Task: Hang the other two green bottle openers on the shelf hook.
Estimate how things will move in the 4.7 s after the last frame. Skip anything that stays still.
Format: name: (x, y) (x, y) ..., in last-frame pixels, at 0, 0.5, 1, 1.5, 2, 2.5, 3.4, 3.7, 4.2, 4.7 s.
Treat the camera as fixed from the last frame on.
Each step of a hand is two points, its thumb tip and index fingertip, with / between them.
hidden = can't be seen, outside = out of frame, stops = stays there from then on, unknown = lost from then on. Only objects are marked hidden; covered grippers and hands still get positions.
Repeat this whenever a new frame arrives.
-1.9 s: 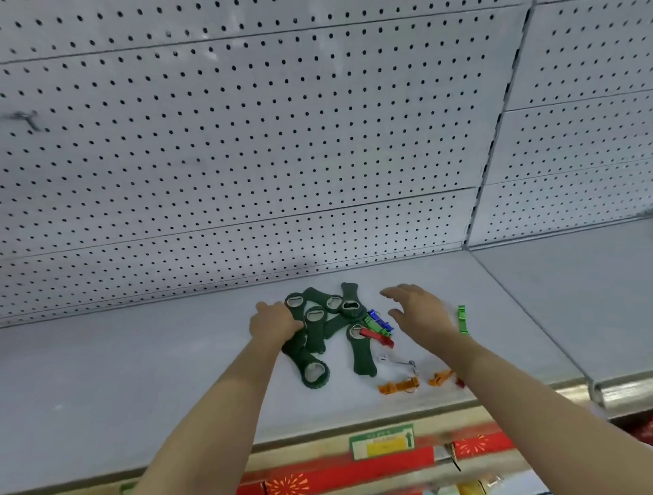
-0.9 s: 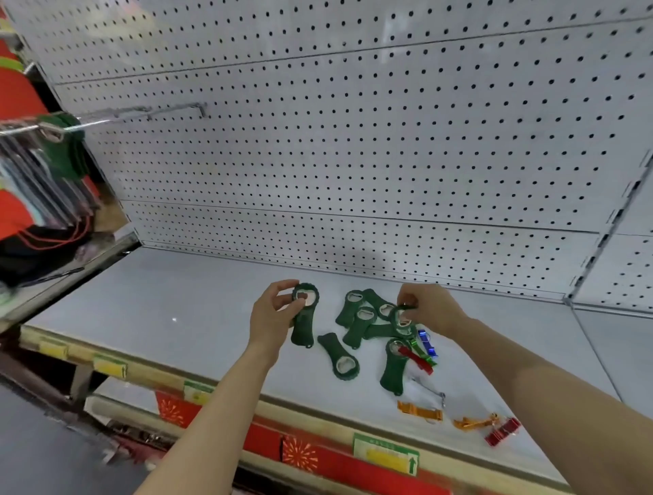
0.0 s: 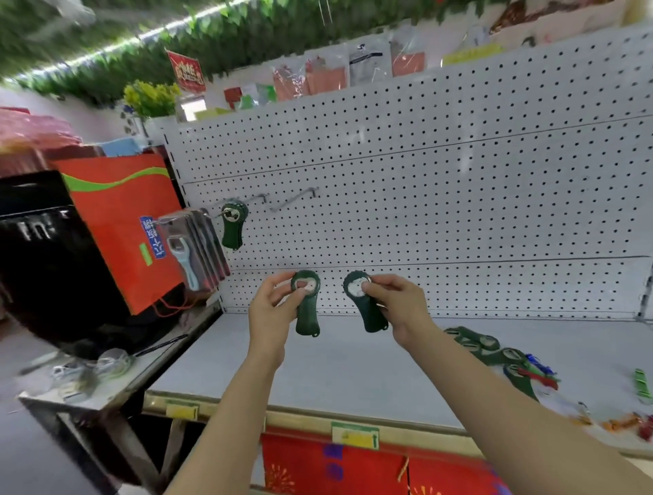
dark green bottle opener: (307, 303) (250, 263) (206, 236) (223, 231) (228, 226) (226, 231) (226, 231) hidden hidden hidden
dark green bottle opener: (365, 301) (287, 273) (227, 257) (227, 248) (213, 246) (213, 231) (229, 227) stops
dark green bottle opener: (459, 380) (459, 380) (459, 380) (459, 380) (459, 380) (459, 380) (459, 380) (459, 380) (459, 380) (471, 389)
left hand: (305, 289)/(298, 274) (245, 250)/(237, 236) (203, 221)/(195, 206) (221, 223)/(213, 206) (219, 224)/(224, 206) (189, 219)/(197, 202) (225, 250)/(223, 239) (267, 290)/(265, 281) (433, 357)/(431, 337) (467, 394)/(476, 377)
right hand: (360, 285)/(369, 280) (284, 258)/(291, 253) (230, 242)/(238, 237) (228, 232)/(236, 229) (210, 230)/(222, 227) (212, 216)/(223, 215) (270, 241)/(279, 234) (361, 275)/(371, 262) (524, 354)/(531, 338) (531, 388)/(541, 396)

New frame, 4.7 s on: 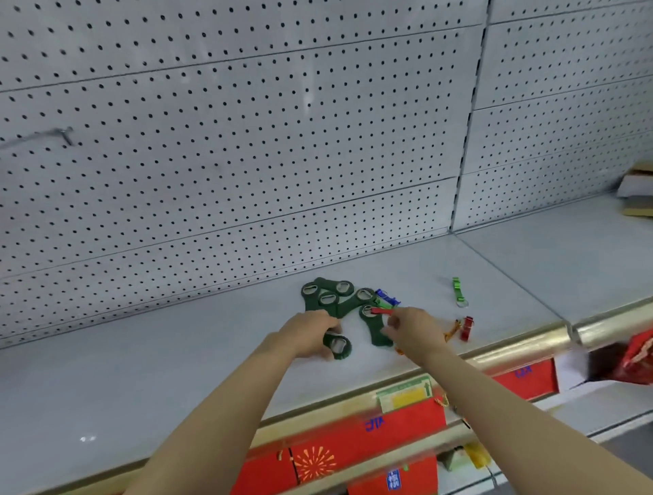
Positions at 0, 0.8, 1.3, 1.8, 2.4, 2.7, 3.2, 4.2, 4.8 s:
dark green bottle opener: (335, 344) (319, 356) (322, 369) (275, 337) outside outside outside outside outside
dark green bottle opener: (375, 326) (378, 328) (375, 336) (317, 318) (87, 287) outside outside outside outside
left hand: (330, 354)/(338, 330) (331, 358)/(327, 336) (325, 363)/(321, 332) (276, 332)/(264, 301) outside outside outside outside outside
right hand: (384, 326)/(393, 330) (377, 327)/(385, 327) (370, 333)/(361, 335) (318, 329)/(313, 315) (87, 304)/(81, 291) outside outside outside outside

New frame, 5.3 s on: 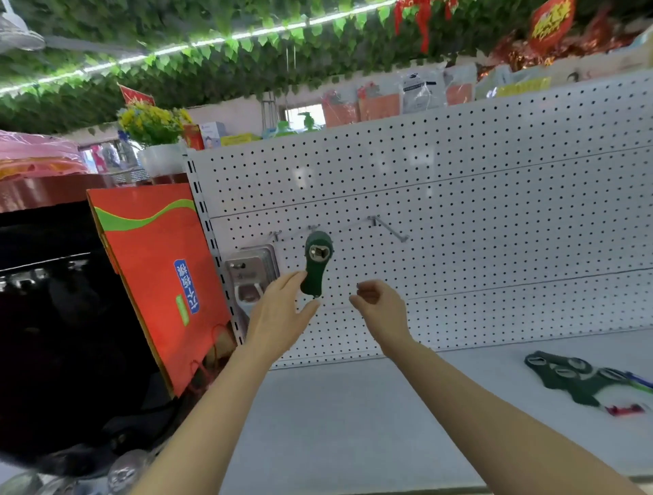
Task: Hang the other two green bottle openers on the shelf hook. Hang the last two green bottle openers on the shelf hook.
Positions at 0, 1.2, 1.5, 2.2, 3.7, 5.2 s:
dark green bottle opener: (574, 385) (574, 385) (566, 394) (570, 410) (410, 311) (314, 270)
dark green bottle opener: (602, 380) (602, 380) (602, 380) (597, 385) (457, 318) (335, 289)
left hand: (317, 298)/(304, 268) (576, 373)/(560, 367) (582, 379)/(549, 366) (586, 397)/(559, 376) (406, 301)/(391, 280) (315, 259)/(308, 241)
right hand: (352, 295)/(357, 286) outside (634, 380)/(623, 367) (596, 382)/(601, 365) (457, 291)/(454, 283) (340, 257)/(339, 251)

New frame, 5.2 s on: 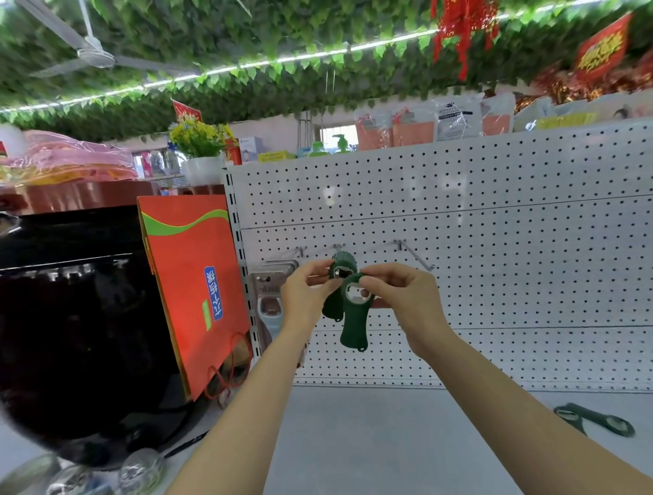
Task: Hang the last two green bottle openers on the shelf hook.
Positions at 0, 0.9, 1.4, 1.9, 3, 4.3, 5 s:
dark green bottle opener: (356, 311) (342, 296) (338, 290) stops
dark green bottle opener: (571, 419) (571, 419) (571, 419) (571, 419) (571, 419) (526, 382) (432, 346)
dark green bottle opener: (602, 419) (602, 419) (602, 419) (602, 419) (602, 419) (569, 371) (470, 349)
left hand: (338, 279)/(333, 261) (331, 309)/(333, 254) (342, 299)/(336, 252) (352, 338)/(333, 289) (580, 415)/(563, 394) (526, 381)/(516, 351) (430, 346)/(425, 314)
right hand: (364, 280)/(363, 274) (348, 264)/(348, 260) (351, 266)/(351, 261) (395, 310)/(399, 292) outside (589, 374)/(578, 350) (488, 339)/(485, 317)

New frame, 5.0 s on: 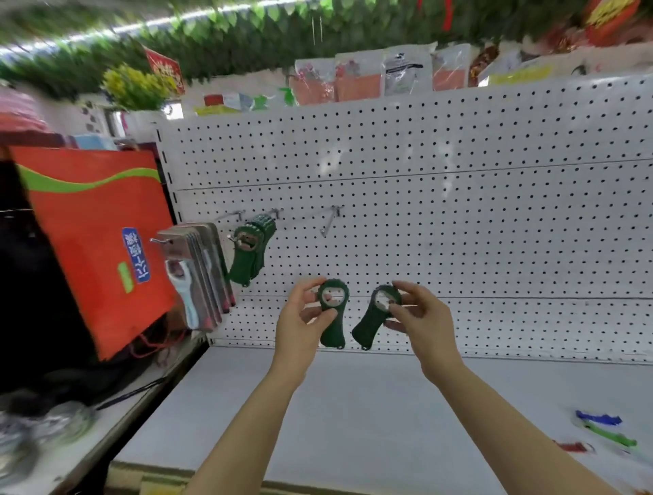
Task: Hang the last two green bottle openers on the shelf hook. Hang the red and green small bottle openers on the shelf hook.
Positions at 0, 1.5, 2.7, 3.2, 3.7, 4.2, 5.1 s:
dark green bottle opener: (333, 313) (240, 255) (233, 258) hidden hidden hidden hidden
dark green bottle opener: (374, 316) (238, 268) (243, 254) stops
small red keychain bottle opener: (572, 446) (572, 446) (572, 446) (572, 446) (572, 446) (572, 446) (584, 416)
left hand: (333, 313)/(328, 281) (232, 269)/(241, 219) (234, 269)/(241, 218) (303, 278)/(285, 225) (534, 388)/(520, 334) (582, 438)/(560, 434) (559, 469)/(573, 464)
right hand: (391, 308)/(391, 285) (252, 252)/(244, 231) (261, 247)/(263, 230) (386, 302)/(394, 275) outside outside outside

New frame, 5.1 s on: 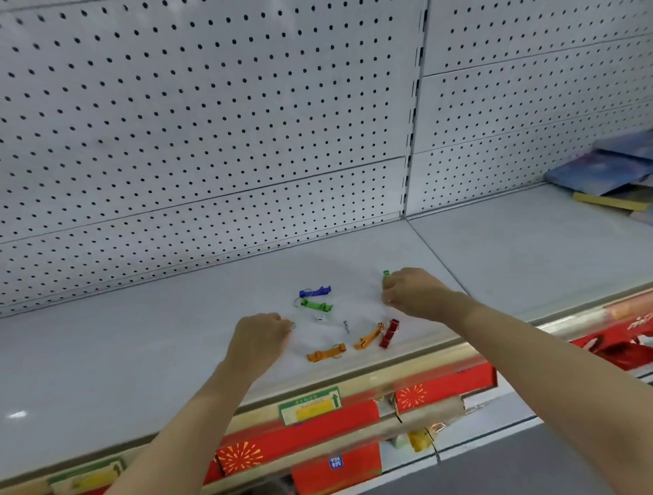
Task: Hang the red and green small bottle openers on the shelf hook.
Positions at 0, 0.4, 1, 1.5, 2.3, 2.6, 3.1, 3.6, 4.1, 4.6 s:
small red keychain bottle opener: (272, 308) (268, 297) (26, 317) outside outside outside outside outside hidden hidden
small green keychain bottle opener: (387, 277) (358, 287) (110, 298) outside outside outside outside outside outside outside
left hand: (280, 349)/(287, 342) (249, 298)/(256, 294) (3, 286)/(19, 282) outside outside outside outside outside outside outside
right hand: (397, 301)/(400, 306) (359, 271)/(355, 271) (107, 263)/(104, 263) outside outside outside outside outside outside (80, 281)/(98, 263)

